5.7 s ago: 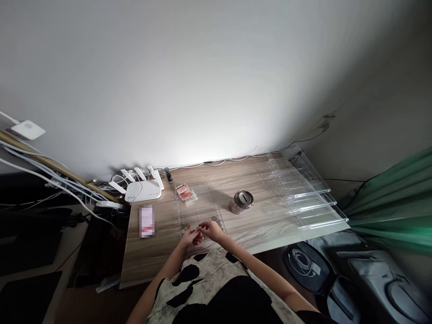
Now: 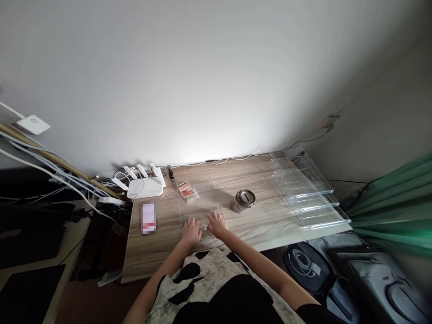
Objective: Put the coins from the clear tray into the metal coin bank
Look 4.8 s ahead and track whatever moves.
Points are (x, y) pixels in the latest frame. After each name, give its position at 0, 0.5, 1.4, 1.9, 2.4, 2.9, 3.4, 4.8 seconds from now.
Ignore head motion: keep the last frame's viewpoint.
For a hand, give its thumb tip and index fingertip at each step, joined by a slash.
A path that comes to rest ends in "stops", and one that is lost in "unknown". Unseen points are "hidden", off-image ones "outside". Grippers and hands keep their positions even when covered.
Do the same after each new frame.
handful of mixed coins: hidden hidden (203, 233) (201, 232) (195, 231) (189, 228) stops
left hand: (203, 232)/(201, 227) (200, 233)/(198, 228) (205, 233)/(204, 235) (203, 237)/(200, 236) (199, 223)/(196, 224) (187, 219)/(189, 220) (187, 221)/(190, 222) (191, 221)/(191, 222)
right hand: (209, 228)/(207, 217) (210, 234)/(211, 224) (207, 236)/(204, 236) (207, 226)/(207, 227) (200, 224)/(200, 225) (214, 231)/(210, 225) (217, 229)/(213, 225) (215, 227)/(215, 228)

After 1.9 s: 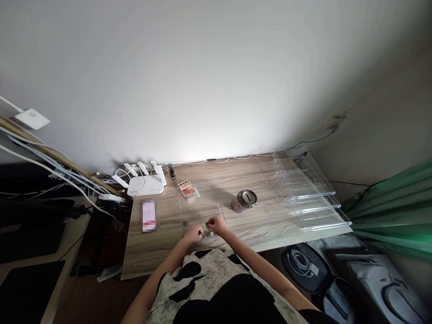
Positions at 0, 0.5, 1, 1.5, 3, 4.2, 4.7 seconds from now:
handful of mixed coins: (202, 231) (196, 230) (190, 227) (189, 228) (191, 229) (180, 226) (190, 229)
left hand: (204, 236)/(201, 235) (200, 222)/(197, 223) (188, 218)/(189, 219) (188, 220)/(190, 220) (192, 219)/(192, 220) (178, 215)/(179, 219) (190, 219)/(191, 219)
right hand: (208, 225)/(207, 226) (201, 223)/(201, 224) (215, 230)/(210, 224) (217, 228)/(214, 224) (215, 226)/(215, 227) unknown

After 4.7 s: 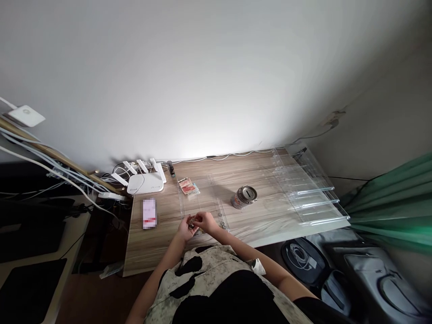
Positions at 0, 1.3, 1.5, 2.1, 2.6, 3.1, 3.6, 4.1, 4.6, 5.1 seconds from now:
handful of mixed coins: (191, 226) (197, 230) stops
small coin: hidden hidden (203, 223) (250, 190) hidden hidden hidden hidden hidden hidden
small coin: hidden hidden hidden hidden hidden (203, 223) (250, 192) hidden hidden hidden
small coin: hidden hidden hidden hidden hidden hidden hidden hidden (203, 223) (250, 193)
left hand: (191, 216)/(191, 216) (204, 222)/(203, 223) (204, 221)/(205, 223) (201, 221)/(200, 221) (203, 221)/(199, 225) (203, 221)/(202, 228) (201, 226)/(204, 222) (202, 224)/(203, 222) (203, 222)/(203, 224) (200, 224)/(202, 223)
right hand: (194, 223)/(195, 222) (202, 223)/(200, 223) (207, 224)/(204, 224) (251, 192)/(249, 191) (241, 195)/(238, 193) (204, 222)/(203, 223) (251, 193)/(250, 194) (246, 194)/(243, 193) (203, 226)/(202, 226) (253, 195)/(251, 194)

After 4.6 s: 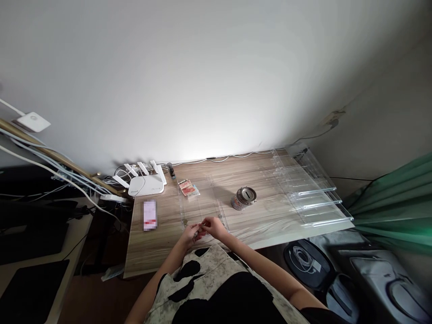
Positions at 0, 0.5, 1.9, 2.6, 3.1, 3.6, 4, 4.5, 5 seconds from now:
small coin: (202, 225) (249, 194) hidden hidden hidden hidden hidden hidden hidden
small coin: hidden hidden hidden hidden (215, 210) (249, 194) hidden hidden hidden
small coin: hidden hidden hidden hidden hidden hidden hidden (222, 205) (249, 194)
right hand: (202, 227)/(201, 227) (251, 196)/(250, 195) (241, 199)/(239, 197) (228, 205)/(225, 203) (217, 211)/(215, 212) (252, 196)/(250, 195) (212, 218)/(209, 217) (225, 206)/(222, 205) (252, 197)/(249, 196)

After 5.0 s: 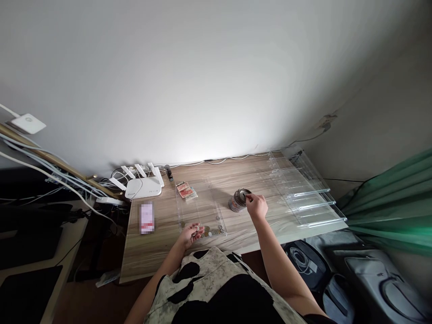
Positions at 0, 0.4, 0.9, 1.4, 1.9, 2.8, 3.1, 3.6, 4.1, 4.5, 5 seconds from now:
small coin: hidden hidden (200, 229) (246, 195) hidden hidden hidden hidden hidden hidden hidden
small coin: hidden hidden hidden hidden hidden hidden hidden hidden (201, 230) (247, 195) hidden
left hand: (199, 228)/(199, 226) (201, 225)/(197, 230) (203, 226)/(201, 232) (197, 229)/(201, 225) (199, 227)/(200, 222) (199, 235)/(199, 226) (202, 230)/(201, 228) (202, 226)/(202, 231) (203, 227)/(202, 235) (198, 230)/(200, 226) (196, 224)/(199, 226)
right hand: (249, 198)/(246, 197) (220, 210)/(217, 208) (203, 229)/(200, 229) (248, 196)/(246, 195) (222, 208)/(219, 205) (246, 195)/(244, 194) (248, 197)/(247, 197) (233, 201)/(230, 198) (204, 230)/(201, 229) (247, 197)/(245, 196) (242, 198)/(239, 194)

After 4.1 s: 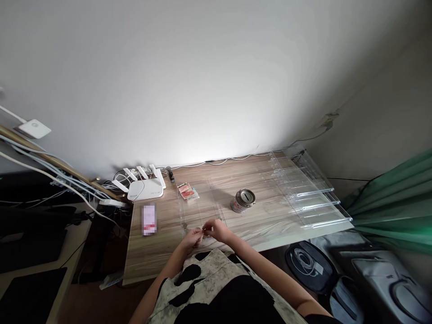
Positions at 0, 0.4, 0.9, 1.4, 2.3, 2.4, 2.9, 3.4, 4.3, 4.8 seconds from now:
small coin: (203, 230) (249, 195) hidden hidden hidden hidden hidden hidden hidden hidden
small coin: hidden hidden hidden (202, 228) (247, 193) (246, 194) hidden hidden hidden hidden
small coin: hidden hidden hidden hidden hidden hidden (199, 228) (247, 194) hidden hidden
small pile of coins: (209, 232) (209, 232) (209, 232) (209, 232) (209, 232) (209, 232) (209, 232) (209, 232) (209, 232) (199, 228)
left hand: (205, 228)/(204, 235) (200, 230)/(202, 226) (198, 225)/(201, 226) (202, 227)/(204, 224) (199, 230)/(201, 223) (199, 230)/(200, 223) (192, 218)/(204, 221) (194, 220)/(200, 219) (202, 231)/(195, 224) (200, 235)/(193, 231)
right hand: (206, 231)/(203, 230) (249, 197)/(247, 196) (244, 198)/(241, 195) (202, 230)/(200, 230) (249, 197)/(247, 197) (249, 197)/(247, 196) (201, 231)/(198, 231) (246, 197)/(246, 194) (207, 234)/(205, 224) (210, 234)/(206, 234)

